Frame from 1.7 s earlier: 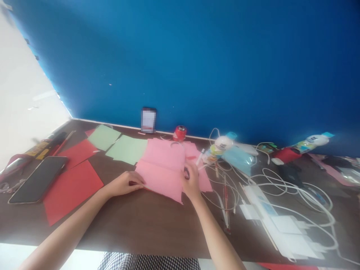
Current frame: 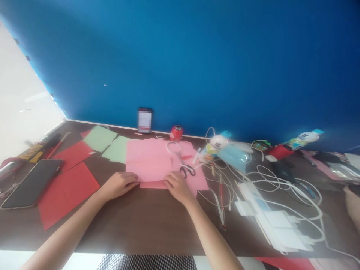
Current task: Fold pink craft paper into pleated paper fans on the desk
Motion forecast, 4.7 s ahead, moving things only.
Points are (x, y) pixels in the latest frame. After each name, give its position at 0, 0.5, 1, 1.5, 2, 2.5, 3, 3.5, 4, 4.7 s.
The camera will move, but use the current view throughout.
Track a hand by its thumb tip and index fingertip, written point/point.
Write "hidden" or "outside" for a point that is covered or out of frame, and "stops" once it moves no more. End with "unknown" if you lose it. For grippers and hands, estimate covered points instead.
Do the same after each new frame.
left hand: (135, 182)/(138, 183) (137, 184)/(136, 188) (135, 179)/(135, 184) (134, 173)/(131, 178) (134, 173)/(131, 176) (134, 173)/(130, 178) (134, 171)/(131, 179) (138, 179)/(142, 177) (139, 183)/(144, 181) (147, 197)/(149, 183)
right hand: (165, 180)/(164, 183) (166, 180)/(165, 183) (165, 178)/(164, 183) (165, 172)/(166, 175) (168, 171)/(169, 169) (164, 177)/(156, 173) (164, 179)/(156, 177) (163, 180)/(157, 178) (154, 186)/(151, 183) (155, 188)/(149, 183)

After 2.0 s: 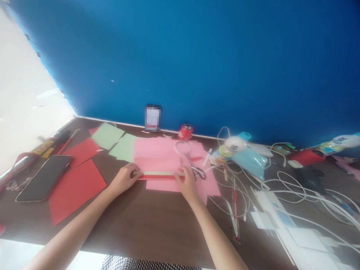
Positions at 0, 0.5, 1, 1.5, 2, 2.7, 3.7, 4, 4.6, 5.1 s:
left hand: (141, 173)/(137, 176) (141, 173)/(137, 178) (141, 171)/(137, 179) (145, 180)/(149, 178) (146, 184)/(151, 182) (154, 199)/(156, 184) stops
right hand: (176, 173)/(177, 171) (172, 180)/(163, 175) (172, 181)/(164, 178) (171, 183)/(165, 180) (162, 189)/(158, 185) (162, 191)/(156, 185) (163, 193)/(163, 185) (164, 193)/(164, 184) (164, 192)/(167, 183) (166, 191)/(169, 180)

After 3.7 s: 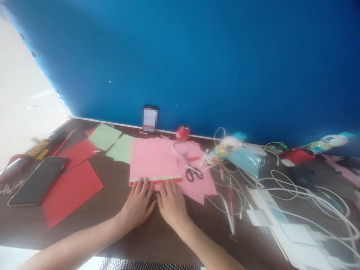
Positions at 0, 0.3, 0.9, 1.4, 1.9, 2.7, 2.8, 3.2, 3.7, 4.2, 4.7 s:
pink paper with red and green borders: (154, 160) (154, 160) (155, 161) (155, 161) (154, 161) (154, 161) (154, 161) (155, 162) (154, 161) (158, 162) (164, 160)
left hand: (153, 200)/(154, 184) (152, 200)/(154, 184) (152, 200)/(154, 183) (152, 200)/(153, 183) (152, 200)/(153, 183) (150, 194)/(154, 183) (148, 190)/(153, 183) (145, 183)/(148, 181) (142, 179)/(145, 177) (134, 169)/(134, 157) (131, 163)/(131, 164)
right hand: (161, 193)/(161, 185) (161, 194)/(162, 184) (162, 192)/(165, 183) (164, 191)/(167, 180) (167, 189)/(170, 184) (169, 187)/(170, 187) (169, 187)/(170, 186) (168, 184)/(169, 182) (172, 181)/(169, 182) (183, 179)/(180, 176) (195, 177)/(196, 173)

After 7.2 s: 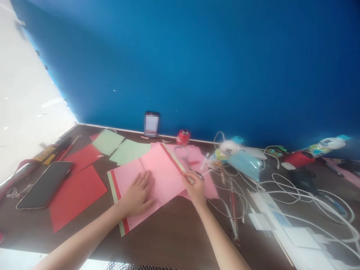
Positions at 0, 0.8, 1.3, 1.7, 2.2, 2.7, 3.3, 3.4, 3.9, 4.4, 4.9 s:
pink paper with red and green borders: (149, 182) (148, 167) (165, 183) (160, 175) (160, 164) (160, 165) (160, 172) stops
left hand: (155, 199)/(156, 179) (148, 193)/(156, 177) (149, 199)/(161, 197) (141, 190)/(150, 180) (134, 169)/(132, 161) (145, 181)/(150, 170) (144, 182)/(144, 184) (144, 182)/(143, 185) (150, 172)/(152, 161) (149, 175)/(154, 164) (149, 175)/(155, 171)
right hand: (184, 176)/(182, 174) (180, 188)/(173, 186) (188, 176)/(185, 168) (183, 189)/(177, 180) (182, 179)/(179, 173) (173, 183)/(170, 174) (168, 181)/(166, 173) (166, 178)/(165, 168) (166, 174)/(165, 165) (166, 174)/(167, 163) (162, 191)/(162, 182)

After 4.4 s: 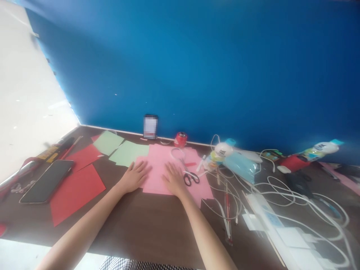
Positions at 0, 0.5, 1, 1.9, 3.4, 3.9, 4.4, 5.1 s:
pink paper with red and green borders: (156, 170) (157, 169) (156, 166) (158, 156) (157, 167) (158, 167) (158, 164) (156, 191)
left hand: (146, 174)/(151, 164) (146, 174)/(152, 171) (150, 178)/(150, 176) (142, 168)/(142, 156) (148, 173)/(147, 175) (142, 172)/(148, 173) (144, 172)/(148, 170) (144, 173)/(144, 174)
right hand: (163, 174)/(164, 164) (158, 190)/(158, 181) (160, 181)/(160, 179) (174, 170)/(171, 168) (168, 175)/(169, 177) (169, 177)/(169, 178) (171, 174)/(169, 176) (169, 177)/(169, 178)

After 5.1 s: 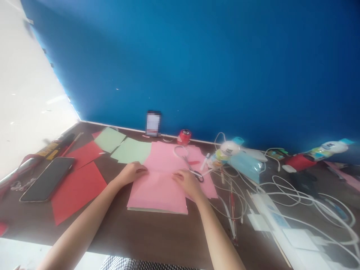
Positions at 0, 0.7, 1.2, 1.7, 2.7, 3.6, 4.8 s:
pink paper with red and green borders: (159, 191) (161, 186) (160, 188) (160, 188) (161, 159) (162, 165) (161, 165)
left hand: (147, 172)/(147, 172) (142, 169)/(147, 169) (141, 171)/(145, 173) (149, 172)/(147, 174) (139, 166)/(144, 165) (144, 169)/(147, 172) (141, 165)/(140, 167)
right hand: (173, 176)/(172, 177) (179, 175)/(173, 175) (177, 177)/(172, 180) (170, 175)/(171, 174) (182, 172)/(176, 169) (170, 176)/(168, 177) (174, 173)/(177, 175)

